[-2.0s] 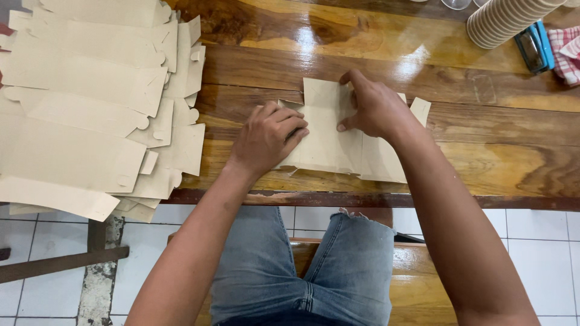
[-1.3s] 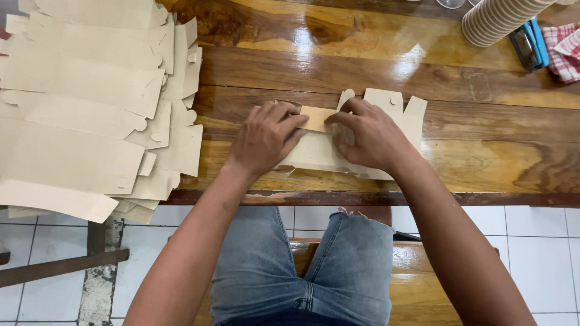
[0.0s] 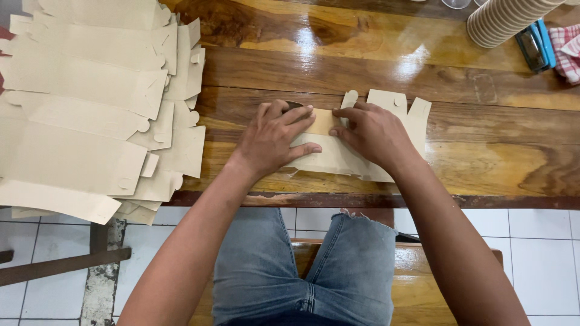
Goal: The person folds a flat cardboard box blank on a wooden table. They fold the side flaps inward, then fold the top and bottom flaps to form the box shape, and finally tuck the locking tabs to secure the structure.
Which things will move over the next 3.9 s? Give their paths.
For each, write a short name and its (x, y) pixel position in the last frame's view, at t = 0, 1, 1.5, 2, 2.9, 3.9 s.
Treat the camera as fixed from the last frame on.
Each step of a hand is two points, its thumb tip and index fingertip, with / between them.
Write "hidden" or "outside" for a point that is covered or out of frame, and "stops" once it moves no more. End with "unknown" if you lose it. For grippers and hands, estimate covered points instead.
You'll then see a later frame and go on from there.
left hand: (320, 148)/(313, 120) (319, 144)/(313, 119) (320, 142)/(309, 118) (315, 147)/(299, 123) (315, 146)/(308, 135) (313, 146)/(311, 132)
right hand: (337, 131)/(334, 115) (333, 132)/(319, 116) (338, 131)/(330, 116) (342, 138)/(339, 112) (345, 123)/(346, 92) (358, 127)/(357, 111)

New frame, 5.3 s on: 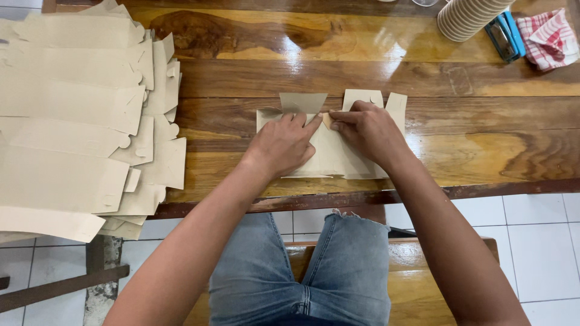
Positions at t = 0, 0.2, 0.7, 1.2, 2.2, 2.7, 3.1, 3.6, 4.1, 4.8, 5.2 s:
left hand: (305, 144)/(319, 118) (305, 145)/(318, 119) (305, 145)/(321, 118) (305, 145)/(322, 116) (304, 145)/(325, 129) (305, 145)/(322, 131) (319, 148)/(322, 129) (321, 154)/(335, 135) (321, 154)/(344, 138) (338, 154)/(353, 125) (339, 150)/(351, 127)
right hand: (338, 125)/(330, 118) (338, 124)/(335, 115) (336, 125)/(329, 118) (340, 122)/(336, 114) (338, 117)/(336, 105) (379, 131)/(373, 105) (375, 133)/(368, 86) (374, 132)/(372, 112) (377, 130)/(366, 129) (368, 131)/(366, 121) (363, 131)/(359, 117)

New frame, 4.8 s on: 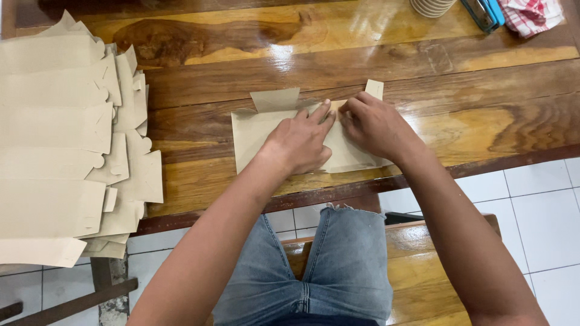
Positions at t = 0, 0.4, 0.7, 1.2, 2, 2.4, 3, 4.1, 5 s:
left hand: (318, 149)/(331, 117) (319, 144)/(330, 120) (319, 143)/(330, 118) (317, 143)/(331, 121) (316, 141)/(329, 118) (317, 142)/(332, 120) (318, 143)/(330, 118) (316, 142)/(327, 125) (336, 156)/(333, 126)
right hand: (347, 122)/(343, 112) (342, 123)/(337, 108) (346, 124)/(352, 105) (343, 126)/(336, 105) (345, 123)/(357, 100) (344, 124)/(337, 103) (345, 123)/(359, 102) (345, 126)/(372, 116) (368, 130)/(382, 83)

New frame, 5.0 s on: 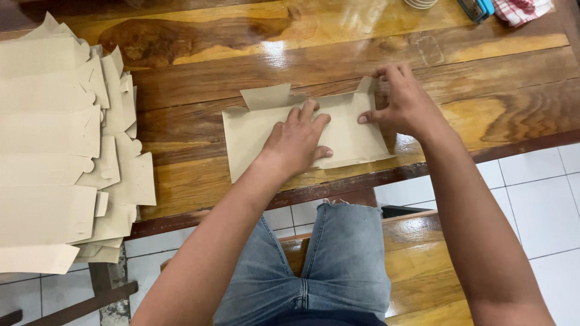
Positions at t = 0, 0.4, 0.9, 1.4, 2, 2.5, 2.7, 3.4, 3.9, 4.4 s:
left hand: (330, 152)/(326, 122) (334, 157)/(336, 113) (354, 130)/(362, 99) (356, 126)/(361, 98) (353, 128)/(361, 96) (352, 127)/(359, 95) (353, 127)/(359, 96) (345, 129)/(347, 111) (347, 130)/(351, 113) (345, 131)/(353, 110)
right hand: (361, 125)/(373, 77) (362, 123)/(371, 101) (362, 120)/(368, 105) (362, 121)/(363, 95) (362, 119)/(370, 96) (363, 120)/(367, 96) (364, 121)/(370, 97) (361, 120)/(387, 95) (362, 120)/(370, 101) (362, 119)/(367, 102)

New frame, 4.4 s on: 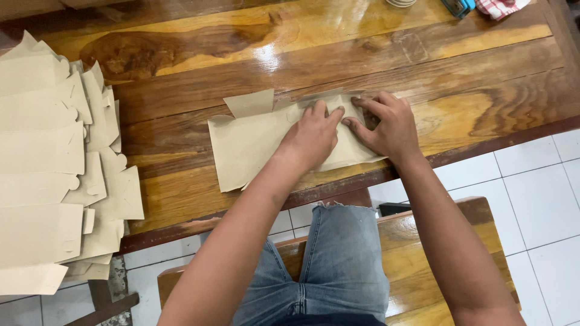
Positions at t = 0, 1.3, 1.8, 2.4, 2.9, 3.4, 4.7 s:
tan cardboard box blank: (295, 139) (278, 145) (282, 144) (280, 138) (281, 138) (281, 137) (279, 127)
left hand: (331, 133)/(338, 111) (224, 173)/(233, 172) (178, 158)/(195, 147) (220, 157)/(220, 148) (221, 154)/(220, 148) (223, 154)/(220, 150) (207, 60)/(211, 57)
right hand: (347, 120)/(350, 103) (287, 149)/(321, 133) (287, 151)/(276, 112) (292, 148)/(260, 112) (295, 146)/(257, 114) (294, 142)/(257, 114) (310, 51)/(311, 34)

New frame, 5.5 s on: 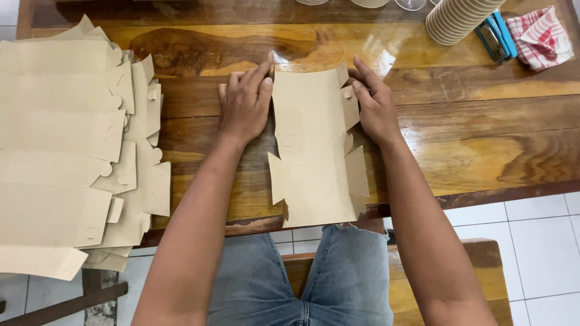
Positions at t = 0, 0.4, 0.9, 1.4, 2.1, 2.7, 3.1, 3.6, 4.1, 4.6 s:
left hand: (268, 81)/(273, 55) (266, 80)/(274, 58) (268, 82)/(279, 63) (267, 82)/(279, 77) (277, 91)/(282, 83) (277, 88)/(282, 82) (275, 87)/(281, 82) (278, 87)/(279, 85) (291, 74)/(284, 65) (341, 95)/(343, 86)
right hand: (355, 83)/(356, 57) (356, 87)/(348, 61) (357, 89)/(350, 56) (357, 90)/(341, 67) (346, 90)/(341, 79) (341, 92)/(341, 78) (344, 91)/(342, 79) (342, 92)/(340, 80) (344, 92)/(340, 85) (346, 91)/(342, 80)

